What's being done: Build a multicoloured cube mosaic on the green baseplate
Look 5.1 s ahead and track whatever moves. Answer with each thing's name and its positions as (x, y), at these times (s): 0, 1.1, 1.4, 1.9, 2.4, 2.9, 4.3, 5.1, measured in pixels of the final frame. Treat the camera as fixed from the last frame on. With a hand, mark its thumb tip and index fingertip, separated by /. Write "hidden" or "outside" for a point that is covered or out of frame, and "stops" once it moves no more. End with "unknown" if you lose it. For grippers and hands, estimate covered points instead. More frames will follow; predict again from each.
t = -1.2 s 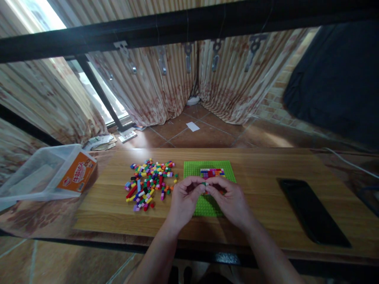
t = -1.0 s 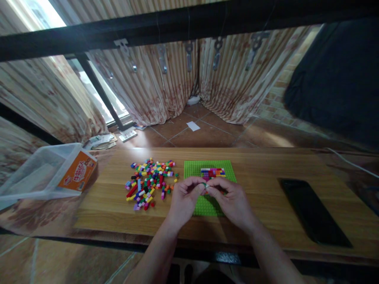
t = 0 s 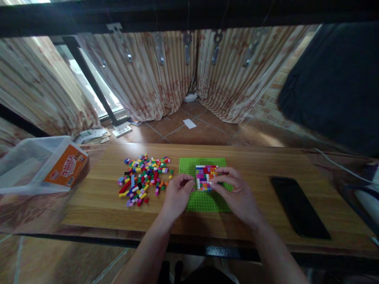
small white brick: (210, 183) (200, 187) stops
left hand: (196, 182)/(195, 182) (195, 188)/(200, 190) (195, 189)/(200, 191) (197, 183)/(201, 180) (196, 184)/(199, 176) (199, 186)/(199, 183) (189, 178)/(192, 180) (170, 173)/(173, 176)
right hand: (212, 184)/(210, 184) (203, 187)/(202, 189) (203, 188)/(202, 190) (214, 180)/(210, 178) (209, 183)/(205, 182) (205, 187)/(203, 187) (210, 181)/(210, 180) (216, 178)/(216, 177)

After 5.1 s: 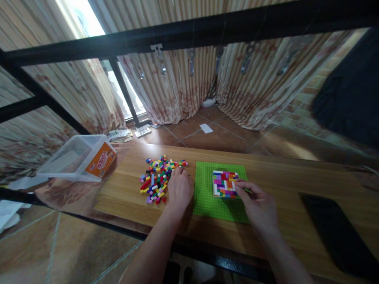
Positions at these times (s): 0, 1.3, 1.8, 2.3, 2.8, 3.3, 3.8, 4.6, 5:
small green brick: hidden (222, 193) (232, 189) (222, 193) stops
small yellow brick: hidden hidden (192, 184) (192, 184) (195, 183) (198, 183) (201, 182) (224, 190) (229, 193)
left hand: (187, 176)/(189, 178) (221, 188)/(218, 196) (187, 179)/(189, 181) (188, 184)/(191, 182) (190, 184)/(192, 187) (191, 184)/(193, 188) (199, 184)/(203, 185) (222, 195)/(224, 192) (205, 187)/(208, 184)
right hand: (235, 186)/(235, 185) (224, 197)/(220, 195) (233, 193)/(230, 188) (227, 194)/(223, 193) (226, 194)/(223, 194) (225, 193)/(225, 195) (224, 193)/(223, 192) (228, 193)/(224, 192) (232, 195)/(230, 195)

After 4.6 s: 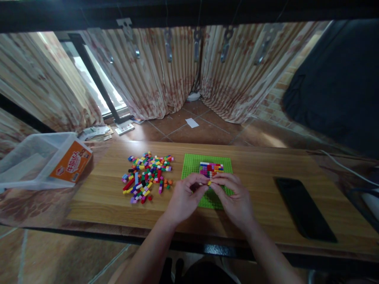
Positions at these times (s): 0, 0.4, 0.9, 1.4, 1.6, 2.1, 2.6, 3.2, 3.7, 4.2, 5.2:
small orange brick: (170, 182) (170, 182) (170, 182) (170, 182) (170, 182) (170, 182) (184, 183) (202, 183) (208, 182) (213, 183) (212, 183)
left hand: (207, 187)/(209, 184) (192, 181)/(195, 178) (193, 189)/(197, 180) (194, 191)/(198, 184) (194, 191)/(198, 183) (163, 184)/(172, 182) (170, 182)/(173, 186) (199, 185)/(203, 183) (204, 186)/(208, 183) (196, 187)/(201, 182) (199, 190)/(205, 184)
right hand: (213, 184)/(210, 184) (217, 186)/(215, 186) (213, 183)/(213, 184) (212, 182)/(214, 182) (212, 182)/(214, 183) (226, 173)/(228, 173) (223, 174)/(224, 174) (207, 186)/(202, 183) (212, 184)/(208, 186) (217, 183)/(214, 184) (214, 183)/(216, 181)

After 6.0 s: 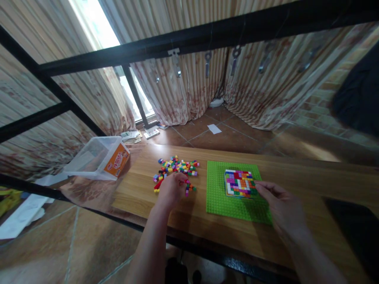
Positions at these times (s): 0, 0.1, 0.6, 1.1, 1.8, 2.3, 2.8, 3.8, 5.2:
small lilac brick: hidden hidden hidden (236, 193) (246, 193) (254, 190) (248, 193) (245, 189) hidden
left hand: (184, 184)/(188, 184) (186, 183)/(190, 182) (191, 175)/(196, 174) (240, 196)/(242, 192) (241, 194)/(237, 192) (226, 188)/(224, 188) (228, 191)/(227, 190) (229, 193)/(228, 191) (242, 199)/(237, 190)
right hand: (255, 185)/(255, 184) (256, 185)/(256, 184) (257, 183)/(257, 183) (238, 192)/(236, 190) (248, 194)/(244, 188) (258, 192)/(254, 191) (252, 193)/(248, 194) (246, 189)/(246, 187) (238, 199)/(233, 199)

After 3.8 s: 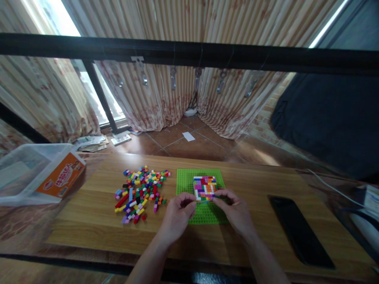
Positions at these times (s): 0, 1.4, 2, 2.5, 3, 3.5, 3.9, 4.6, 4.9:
small yellow brick: hidden (205, 209) (222, 199) (218, 199) (216, 196) hidden hidden hidden hidden
left hand: (198, 204)/(197, 202) (208, 209)/(205, 200) (198, 205)/(196, 199) (197, 205)/(197, 200) (196, 206)/(198, 201) (196, 206)/(198, 201) (196, 206)/(198, 201) (163, 195)/(169, 189) (156, 196)/(162, 188)
right hand: (213, 198)/(213, 196) (205, 210)/(200, 211) (222, 200)/(220, 200) (218, 198)/(216, 201) (215, 195)/(216, 200) (222, 191)/(222, 198) (217, 191)/(220, 200) (222, 191)/(220, 191) (211, 195)/(215, 191)

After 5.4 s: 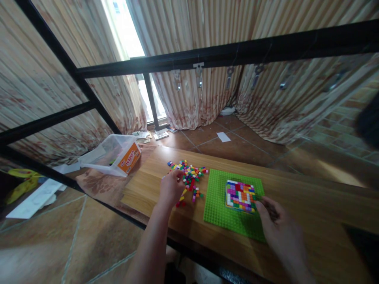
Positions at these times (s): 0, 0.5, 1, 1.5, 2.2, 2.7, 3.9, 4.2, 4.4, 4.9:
small black brick: hidden hidden hidden (226, 201) (232, 207) (261, 198) (259, 200) (218, 206) (208, 205) (201, 195)
small dark purple brick: hidden hidden hidden (223, 200) (230, 206) (222, 199) (219, 196) (209, 190) (203, 190) (196, 189)
left hand: (180, 180)/(186, 177) (166, 190)/(170, 187) (177, 190)/(179, 189) (227, 203)/(227, 203) (238, 205)/(228, 207) (226, 193)/(220, 199) (221, 194)/(222, 193) (209, 187)/(211, 187) (205, 185)/(205, 186) (197, 189)/(197, 183)
right hand: (257, 202)/(259, 200) (261, 201)/(261, 200) (260, 200)/(257, 199) (226, 207)/(225, 195) (229, 210)/(227, 210) (261, 201)/(256, 193) (257, 201)/(254, 198) (215, 208)/(211, 204) (206, 207)/(202, 205) (202, 197)/(199, 192)

